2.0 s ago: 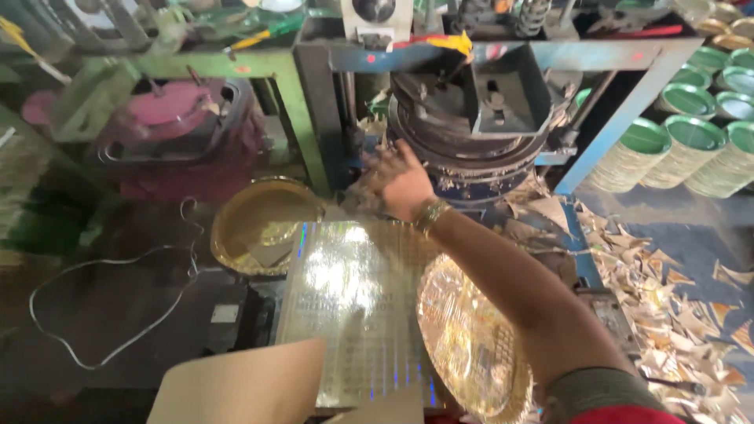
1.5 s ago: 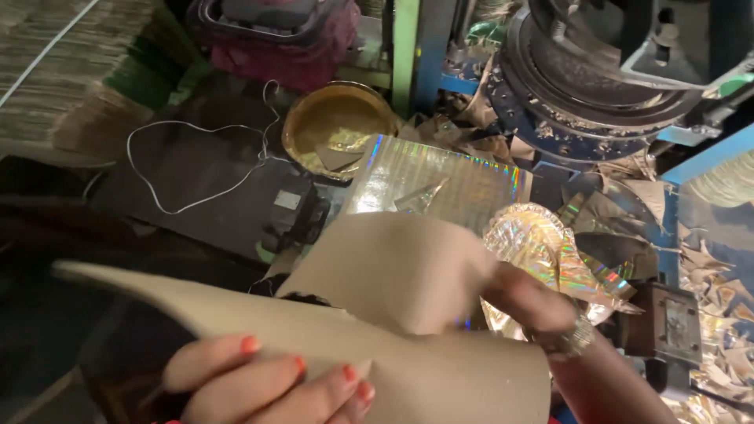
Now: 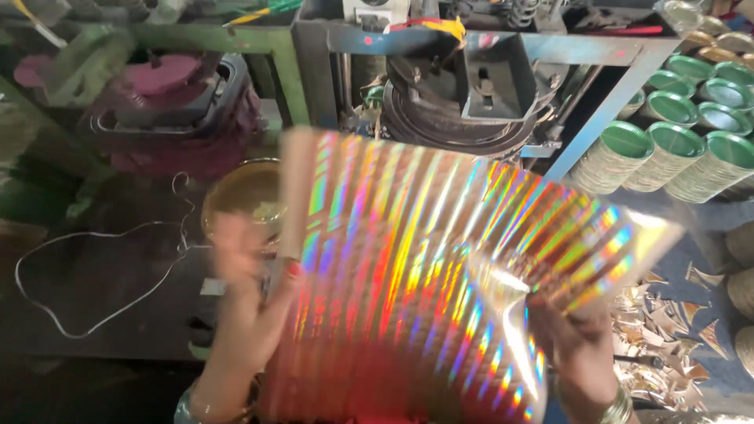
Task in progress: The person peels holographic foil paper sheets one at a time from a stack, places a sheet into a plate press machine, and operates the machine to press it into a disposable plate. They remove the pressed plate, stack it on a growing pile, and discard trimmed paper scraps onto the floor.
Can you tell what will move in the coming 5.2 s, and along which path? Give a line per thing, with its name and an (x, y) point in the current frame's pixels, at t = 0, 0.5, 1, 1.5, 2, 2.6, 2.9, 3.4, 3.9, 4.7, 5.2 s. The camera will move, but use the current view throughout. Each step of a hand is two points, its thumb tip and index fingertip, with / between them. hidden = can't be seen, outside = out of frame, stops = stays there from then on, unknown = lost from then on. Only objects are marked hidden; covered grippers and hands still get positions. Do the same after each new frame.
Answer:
gold foil plate: (436, 305) (436, 305) (436, 305) (436, 305) (447, 321) (554, 297) (679, 329) outside outside outside outside
holographic foil sheets with brown backing: (436, 277) (433, 167) (442, 139) (447, 132) hidden hidden hidden hidden hidden hidden hidden
holographic foil sheets with brown backing: (334, 298) (334, 298) (334, 298) (334, 298) (334, 298) (334, 298) (334, 298) (334, 298) (334, 298) (334, 298) (363, 315)
black press control lever: (640, 360) (619, 360) (603, 360) (603, 365) (607, 369) hidden hidden hidden hidden (617, 385) (617, 385)
left hand: (291, 274)/(234, 219) (344, 167)/(345, 185) (374, 122)/(364, 117) (354, 130)/(344, 132) (408, 269)/(394, 259) (559, 365)/(567, 314) (572, 366)/(552, 288) outside outside (348, 247)/(346, 234) (335, 241)/(341, 224)
right hand: (537, 297)/(531, 308) (551, 174)/(532, 164) (584, 334)/(580, 325) (618, 371)/(616, 363) (629, 375)/(623, 369) (572, 332)/(565, 304) outside outside outside (450, 343)/(457, 305) (401, 282)/(395, 265)

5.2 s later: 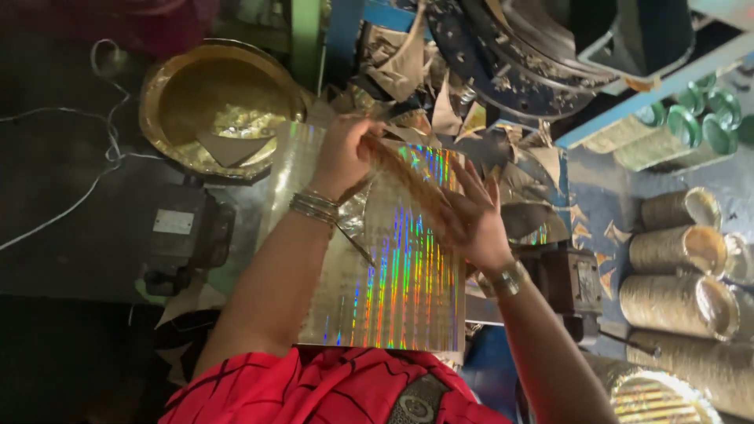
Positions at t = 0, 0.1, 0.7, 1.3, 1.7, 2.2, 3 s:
holographic foil sheets with brown backing: (389, 241) (392, 236) (390, 229) (396, 232) (393, 232) (391, 225) (376, 221)
black press control lever: (630, 343) (630, 343) (630, 343) (630, 343) (630, 343) (623, 339) (612, 334)
left hand: (361, 140)/(375, 119) (363, 140)/(377, 133) (362, 132)/(364, 134) (361, 133)/(370, 126) (358, 130)/(368, 121) (357, 130)/(373, 127) (367, 130)/(377, 116)
right hand: (443, 210)/(441, 188) (469, 189)/(466, 162) (451, 178)/(450, 169) (471, 159)/(463, 159) (455, 165)/(465, 142) (607, 264)/(619, 252) (650, 349)/(646, 338)

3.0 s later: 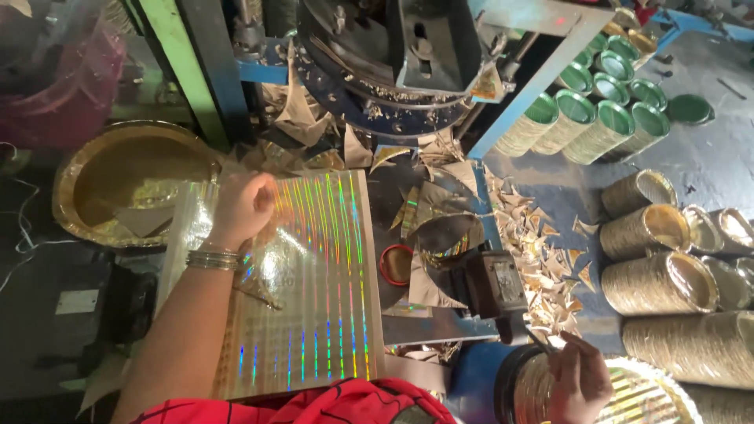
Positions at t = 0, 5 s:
right hand: (572, 350)/(567, 340) (411, 107)/(427, 89)

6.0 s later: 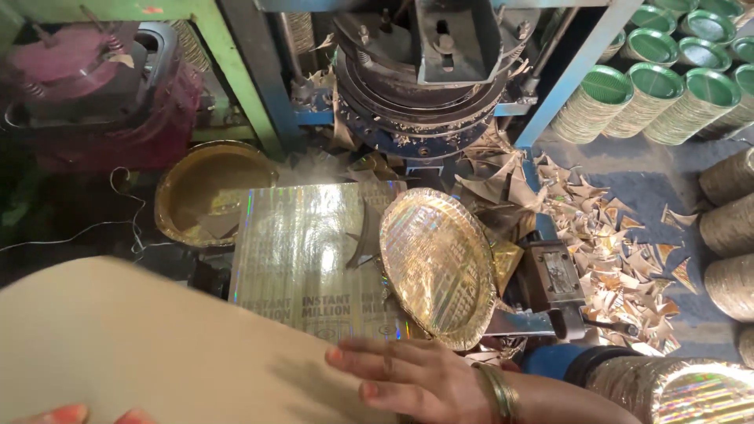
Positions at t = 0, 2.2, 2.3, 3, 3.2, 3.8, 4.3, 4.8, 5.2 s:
gold foil plate: (437, 267) (437, 267) (437, 267) (437, 285) (453, 289) (689, 344) outside outside outside
holographic foil sheets with brown backing: (177, 353) (428, 126) (431, 129) hidden hidden hidden hidden hidden hidden
black press control lever: (613, 326) hidden (589, 368) (586, 347) hidden hidden hidden hidden hidden

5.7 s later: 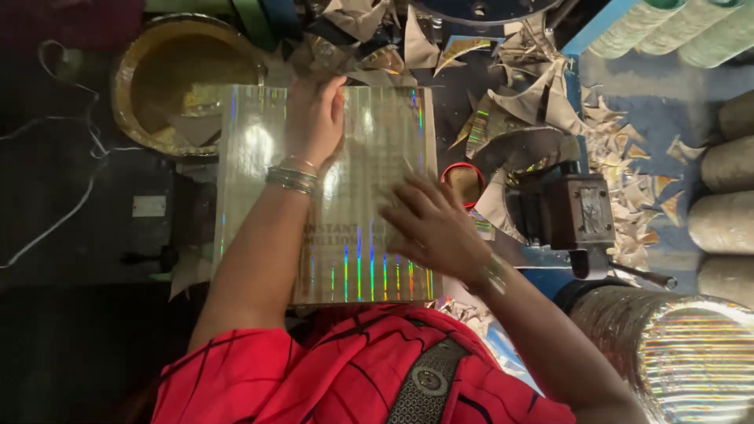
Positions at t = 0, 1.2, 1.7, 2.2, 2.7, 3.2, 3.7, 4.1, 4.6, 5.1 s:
holographic foil sheets with brown backing: (336, 198) (325, 186) (330, 181) (327, 182) (338, 184) (321, 199) (327, 127) (315, 119) (341, 103) (310, 69)
white sheet printed GOLD: hidden hidden (372, 109) (370, 99) (355, 116) (338, 135) (69, 339) outside (53, 319) (37, 262)
brown paper sheet: hidden hidden hidden hidden hidden hidden (322, 360) (247, 374) (199, 353) (222, 316)
left hand: (339, 96)/(340, 76) (317, 85)/(319, 75) (311, 85)/(308, 86) (315, 89)/(310, 90) (314, 90)/(313, 92) (278, 68)/(286, 77) outside outside outside outside
right hand: (395, 252)/(389, 211) (401, 119)/(408, 83) (405, 124)/(410, 103) (403, 121)/(398, 106) (407, 110)/(401, 98) (414, 108)/(410, 107) (432, 73)/(433, 81) (414, 75)/(410, 69) (435, 94)/(434, 83) (400, 110)/(401, 97)

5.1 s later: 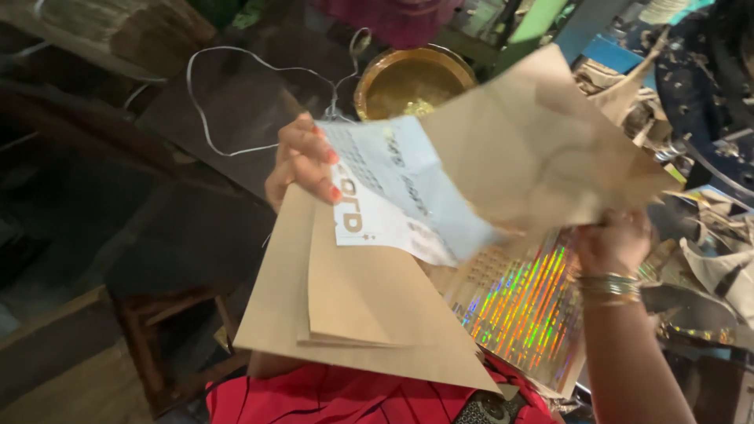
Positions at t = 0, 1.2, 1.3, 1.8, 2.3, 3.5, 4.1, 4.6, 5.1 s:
holographic foil sheets with brown backing: (542, 153) (562, 202) (591, 202) (575, 274) (632, 218) (570, 258) (534, 264) (539, 268) (559, 265)
white sheet printed GOLD: (395, 194) (360, 156) (391, 173) stops
brown paper sheet: (348, 300) (383, 114) stops
left hand: (326, 200)/(338, 200) (301, 172)/(280, 134) (339, 180)/(330, 144) (513, 225)/(496, 194) (502, 204)/(508, 186) (543, 200)/(561, 196) (554, 199)/(564, 201) (558, 205)/(564, 207) (573, 195)/(576, 205)
right hand: (587, 214)/(594, 204) (652, 303)/(646, 306) (673, 309)/(668, 312) (680, 325)/(674, 302) (725, 305)/(734, 313) (603, 329)/(614, 306) (613, 250)/(617, 229) (611, 244)/(632, 225) (631, 255)/(638, 237)

